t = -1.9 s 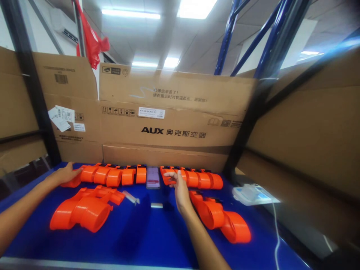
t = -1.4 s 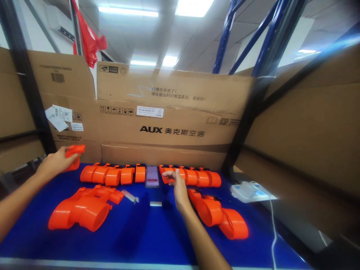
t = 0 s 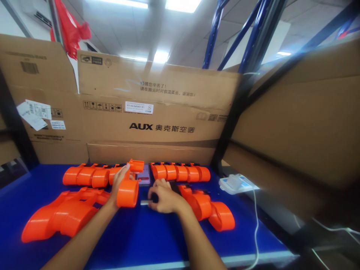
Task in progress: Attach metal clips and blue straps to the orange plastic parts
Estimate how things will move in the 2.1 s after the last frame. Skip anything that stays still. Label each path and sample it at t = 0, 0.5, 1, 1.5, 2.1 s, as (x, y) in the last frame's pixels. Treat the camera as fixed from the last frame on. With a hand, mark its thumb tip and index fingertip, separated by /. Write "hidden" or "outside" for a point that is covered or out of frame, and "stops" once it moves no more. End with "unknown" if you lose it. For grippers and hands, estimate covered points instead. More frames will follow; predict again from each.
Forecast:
orange plastic tape dispenser body: (143, 194) (139, 194) (135, 193) (135, 199) (131, 198)
silver metal clip: (146, 202) (146, 202) (153, 173) (159, 169) (158, 170)
right hand: (150, 204)/(150, 198) (149, 205)/(149, 201) (155, 174)/(154, 176) (160, 169)/(159, 168) (157, 171)/(155, 168)

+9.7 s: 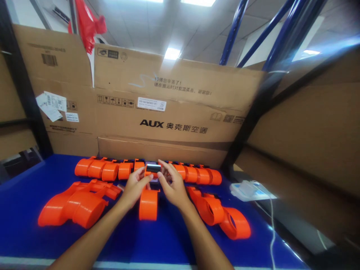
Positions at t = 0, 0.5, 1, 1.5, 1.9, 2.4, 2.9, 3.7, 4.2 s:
small blue plastic piece: hidden hidden hidden (165, 174) (166, 169) (164, 172) (159, 175) (157, 177) (156, 178)
right hand: (161, 173)/(159, 161) (161, 203)/(162, 192) (161, 207)/(164, 202) (166, 172)/(168, 169) (168, 170)/(169, 166) (164, 172)/(167, 172) (159, 177)/(163, 175) (159, 180)/(161, 183) (159, 181)/(160, 185)

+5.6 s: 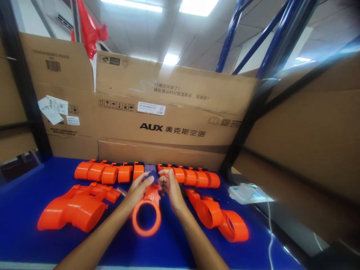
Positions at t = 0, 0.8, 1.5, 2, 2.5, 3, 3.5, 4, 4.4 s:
orange plastic tape dispenser body: (147, 210) (131, 189) (145, 208) (146, 208) (163, 199) (163, 197) (160, 193) (144, 177) (141, 177)
small blue plastic piece: (151, 175) (122, 161) (146, 175) (149, 174) hidden hidden hidden hidden hidden
blue plastic strap: hidden hidden (164, 179) (158, 183) (161, 176) (162, 179) (162, 180) (157, 182) (156, 182)
left hand: (153, 176)/(153, 174) (125, 159)/(134, 159) (147, 172)/(156, 176) (149, 174)/(155, 175) (150, 181)/(149, 173) (149, 179)/(148, 172) (147, 181)/(146, 169) (148, 177)/(143, 166) (147, 178)/(141, 168)
right hand: (169, 170)/(161, 175) (132, 203)/(134, 190) (166, 171)/(163, 169) (157, 179)/(155, 171) (165, 180)/(162, 169) (164, 183)/(159, 172) (162, 186)/(159, 170) (157, 191)/(157, 171) (156, 191)/(157, 171)

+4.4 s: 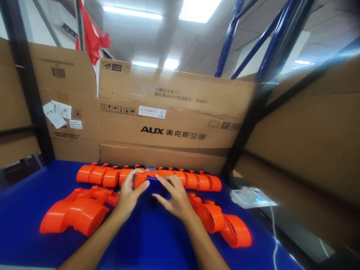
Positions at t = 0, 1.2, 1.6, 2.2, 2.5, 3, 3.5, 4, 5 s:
orange plastic tape dispenser body: (142, 180) (149, 171) (110, 172) (73, 173) stops
blue plastic strap: (156, 185) (167, 165) hidden hidden hidden hidden hidden hidden hidden
orange plastic tape dispenser body: (93, 214) (93, 214) (93, 214) (93, 214) (96, 210) (132, 197) (153, 193) (138, 172) (141, 177)
right hand: (156, 194)/(157, 175) (176, 173)/(161, 167) (174, 173)/(158, 177) (173, 173)/(159, 178) (174, 173)/(159, 179) (159, 180)/(152, 179) (169, 174)/(163, 177) (145, 210)/(139, 191) (147, 206)/(142, 203)

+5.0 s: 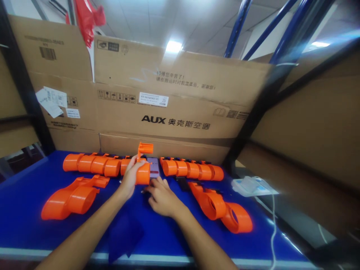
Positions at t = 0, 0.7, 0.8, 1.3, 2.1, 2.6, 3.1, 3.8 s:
orange plastic tape dispenser body: (143, 167) (147, 180) (146, 181) (147, 192) (147, 193) (148, 196) (155, 196) (153, 195)
silver metal clip: hidden hidden hidden (174, 166) (171, 165) (172, 166) (168, 165) (163, 165)
left hand: (144, 161)/(143, 155) (146, 162)/(145, 162) (146, 162)/(144, 162) (151, 169)/(150, 165) (149, 165)/(150, 170) (149, 167)/(152, 173) (153, 170)/(154, 166) (150, 168)/(151, 164)
right hand: (149, 194)/(144, 192) (151, 188)/(148, 184) (154, 180)/(153, 180) (172, 167)/(174, 167) (170, 166)/(169, 167) (171, 167)/(170, 169) (169, 167)/(169, 166) (172, 166)/(170, 167)

